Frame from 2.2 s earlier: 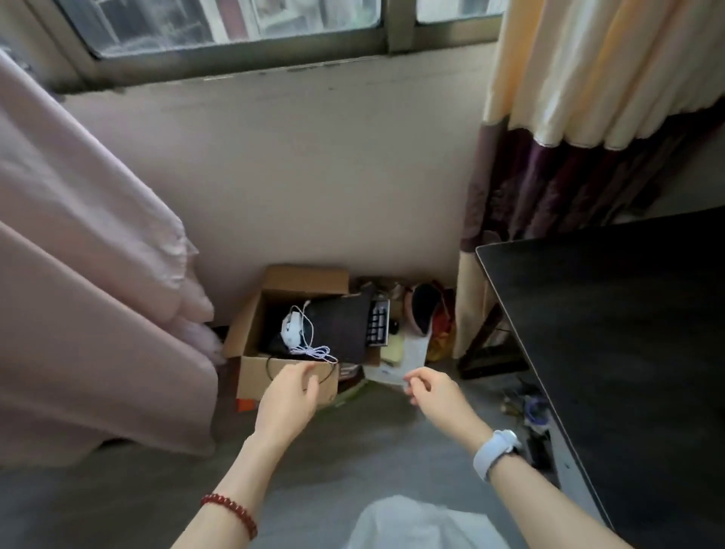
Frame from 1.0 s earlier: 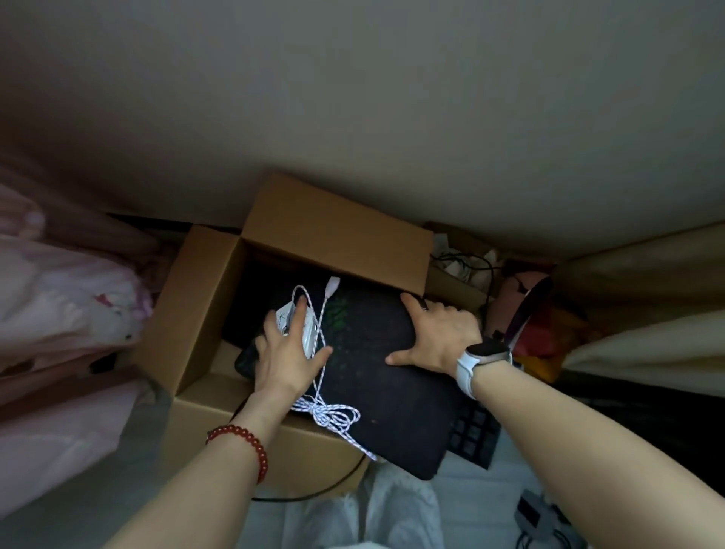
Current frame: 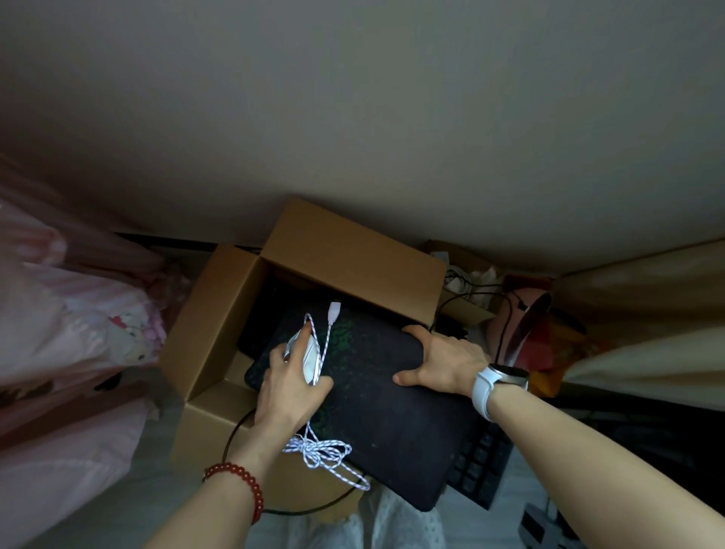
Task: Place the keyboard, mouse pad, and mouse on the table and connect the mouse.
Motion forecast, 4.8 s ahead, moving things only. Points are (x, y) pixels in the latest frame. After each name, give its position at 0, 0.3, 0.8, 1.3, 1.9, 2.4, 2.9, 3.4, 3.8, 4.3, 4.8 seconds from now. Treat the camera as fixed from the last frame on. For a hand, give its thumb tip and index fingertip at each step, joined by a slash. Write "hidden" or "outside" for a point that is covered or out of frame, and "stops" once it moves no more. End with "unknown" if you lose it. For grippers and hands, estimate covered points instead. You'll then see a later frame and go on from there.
white wired mouse: (304, 354) (300, 355) (281, 359) (201, 395) hidden hidden hidden hidden outside outside hidden
black mouse pad with green pattern: (374, 402) (376, 395) (380, 377) (470, 491) hidden hidden hidden outside outside outside hidden
black keyboard: (379, 414) (382, 402) (386, 384) (450, 460) hidden hidden hidden outside outside outside outside
white braided mouse cable: (322, 453) (314, 445) (307, 430) (277, 507) hidden hidden hidden outside outside outside hidden
black keyboard USB cable: (308, 512) (316, 518) (330, 500) outside hidden hidden outside outside outside outside outside
left hand: (325, 376)/(306, 323) (319, 379)/(302, 322) (302, 385)/(274, 313) (244, 453)/(167, 300) unknown
right hand: (390, 373)/(401, 321) (400, 377)/(401, 322) (416, 380)/(408, 318) (566, 519)/(567, 367) unknown

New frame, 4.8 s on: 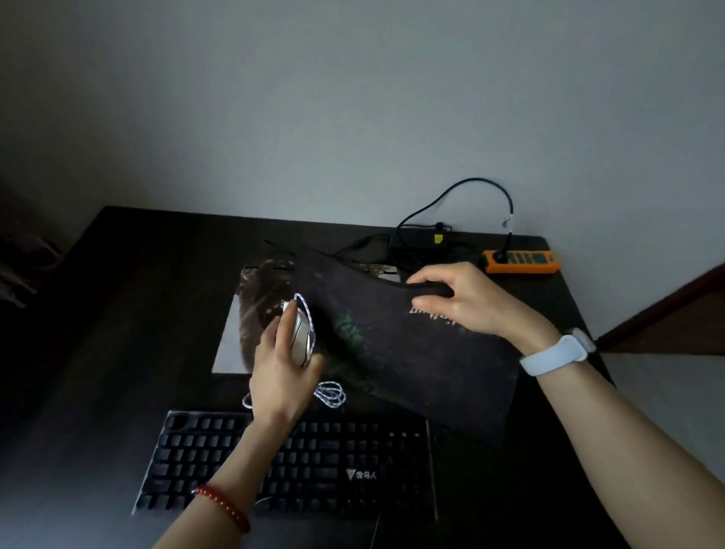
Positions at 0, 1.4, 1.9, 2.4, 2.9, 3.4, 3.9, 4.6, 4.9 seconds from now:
white wired mouse: (300, 334) (427, 349) (437, 349) (431, 356) (432, 359) (406, 366) (363, 371) (334, 372) (367, 344)
black mouse pad with green pattern: (408, 345) (516, 376) (514, 375) (514, 375) (517, 375) (523, 372) stops
white braided mouse cable: (327, 394) (454, 388) (451, 394) (449, 397) (450, 397) (442, 394) (412, 407) (366, 390) (388, 354)
left hand: (315, 352)/(292, 299) (434, 371)/(426, 321) (447, 368)/(436, 326) (440, 377)/(426, 336) (441, 380)/(426, 337) (414, 384)/(398, 340) (377, 387)/(356, 343) (357, 365)/(345, 329) (377, 325)/(378, 304)
right hand: (410, 300)/(395, 286) (533, 330)/(533, 304) (558, 380)/(588, 370) (573, 393)/(604, 386) (581, 405)/(614, 403) (456, 425)/(462, 442) (427, 443)/(430, 461) (392, 376)/(386, 371) (389, 339)/(381, 319)

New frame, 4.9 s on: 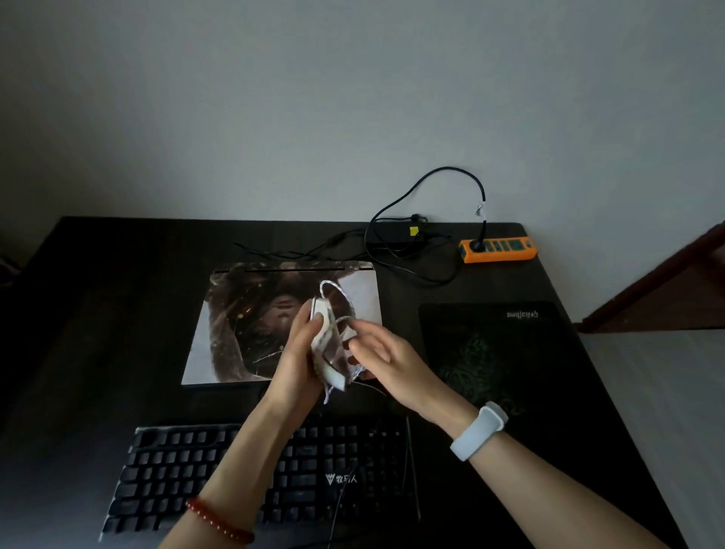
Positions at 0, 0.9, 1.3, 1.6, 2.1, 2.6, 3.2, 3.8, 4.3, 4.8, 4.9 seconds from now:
white wired mouse: (327, 349) (532, 323) (484, 334) (486, 342) (492, 353) (499, 353) stops
white braided mouse cable: (350, 357) (551, 337) (536, 337) (535, 334) (550, 337) (554, 343) (556, 342) (554, 336) (565, 311) (559, 319) (560, 320)
left hand: (337, 327)/(339, 306) (443, 364)/(434, 349) (456, 368)/(444, 347) (484, 341)/(461, 318) (502, 362)/(478, 323) (509, 364)/(484, 324) (504, 366)/(477, 323) (501, 363)/(476, 319) (360, 316)/(346, 299) (357, 318)/(340, 304) (358, 318)/(340, 305)
right hand: (349, 341)/(342, 321) (533, 334)/(548, 332) (493, 339)/(503, 346) (522, 344)/(521, 349) (595, 279)/(583, 270) (548, 364)/(536, 357) (505, 304)/(514, 305) (501, 296)/(498, 290) (425, 270)/(418, 260) (396, 324)/(388, 317) (396, 325)/(388, 318)

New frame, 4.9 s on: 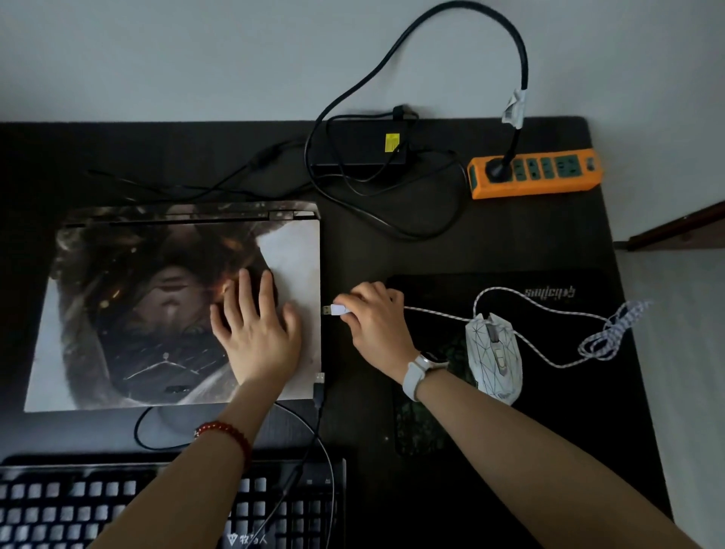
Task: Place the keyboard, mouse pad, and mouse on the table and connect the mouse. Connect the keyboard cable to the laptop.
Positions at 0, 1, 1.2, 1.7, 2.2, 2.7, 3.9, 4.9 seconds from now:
black keyboard: (170, 506) (170, 506) (170, 506) (170, 506) (170, 506) (170, 506) (152, 534) outside
white braided mouse cable: (611, 333) (606, 331) (606, 331) (620, 297) (533, 187) (534, 214) (523, 251) (523, 251)
black keyboard USB cable: (313, 441) (313, 441) (313, 441) (313, 441) (313, 441) (313, 441) (313, 441) (143, 478)
left hand: (285, 306)/(264, 278) (285, 308)/(264, 280) (298, 310)/(288, 279) (412, 318)/(417, 298) (375, 289)/(371, 284) (357, 299)/(346, 276) (51, 516)/outside (58, 492)/(109, 475)
right hand: (346, 313)/(336, 300) (374, 297)/(362, 272) (513, 316)/(497, 286) (577, 310)/(573, 305) (473, 232)/(476, 186) (505, 283)/(508, 238) (305, 473)/(339, 435) (153, 531)/(140, 543)

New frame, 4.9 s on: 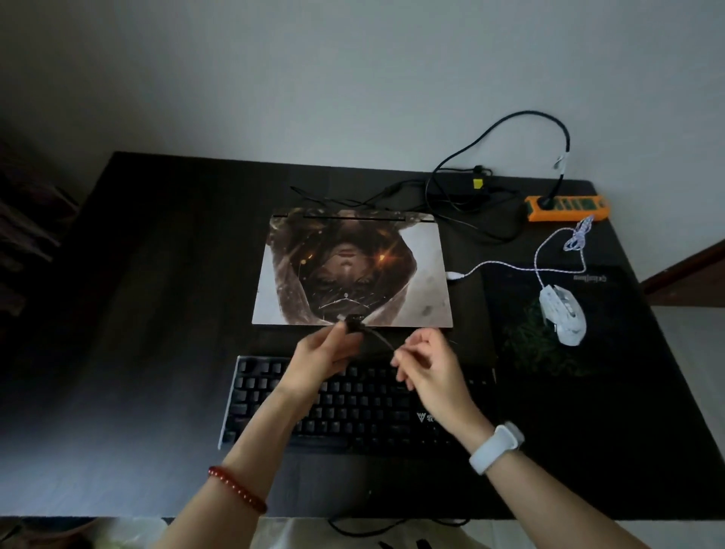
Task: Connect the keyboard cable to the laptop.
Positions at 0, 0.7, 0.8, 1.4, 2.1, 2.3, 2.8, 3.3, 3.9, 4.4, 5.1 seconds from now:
black keyboard USB cable: (376, 335) (209, 438) (173, 425) outside (100, 351) (153, 300) (208, 319) (147, 267) (161, 272) (181, 277) (200, 276)
left hand: (344, 325)/(358, 330) (190, 333)/(191, 332) (122, 317)/(132, 318) outside outside (116, 259)/(120, 243) (183, 269)/(190, 264) (82, 235)/(85, 223) (207, 274)/(209, 270) (220, 291)/(228, 281) (241, 341)/(245, 331)
right hand: (399, 352)/(403, 347) (262, 434)/(253, 408) (202, 493)/(195, 442) (5, 128)/(15, 154) (192, 252)/(183, 243) (261, 307)/(263, 307) (299, 340)/(303, 344) (184, 293)/(188, 297) (259, 292)/(252, 291) (266, 347)/(275, 349) (310, 346)/(313, 343)

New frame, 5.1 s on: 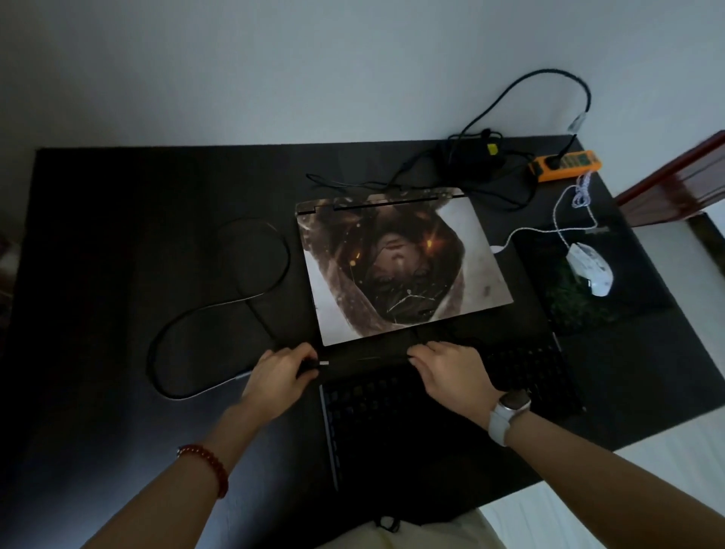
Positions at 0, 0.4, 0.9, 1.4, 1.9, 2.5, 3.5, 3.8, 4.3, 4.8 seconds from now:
black keyboard USB cable: (238, 301) (227, 303) (111, 307) (140, 349) (162, 349) (173, 349) stops
left hand: (316, 367)/(314, 354) (262, 331)/(260, 318) (166, 321)/(160, 306) (238, 319)/(239, 304) (281, 300)/(280, 283) (294, 292)/(297, 278) (294, 289)/(299, 276) (292, 291)/(298, 278) (289, 287)/(292, 272) (289, 279)/(297, 264)
right hand: (412, 359)/(408, 355) (378, 362)/(380, 360) (330, 347)/(334, 343) (337, 341)/(342, 343) (338, 282)/(339, 264) (338, 278)/(346, 261) stops

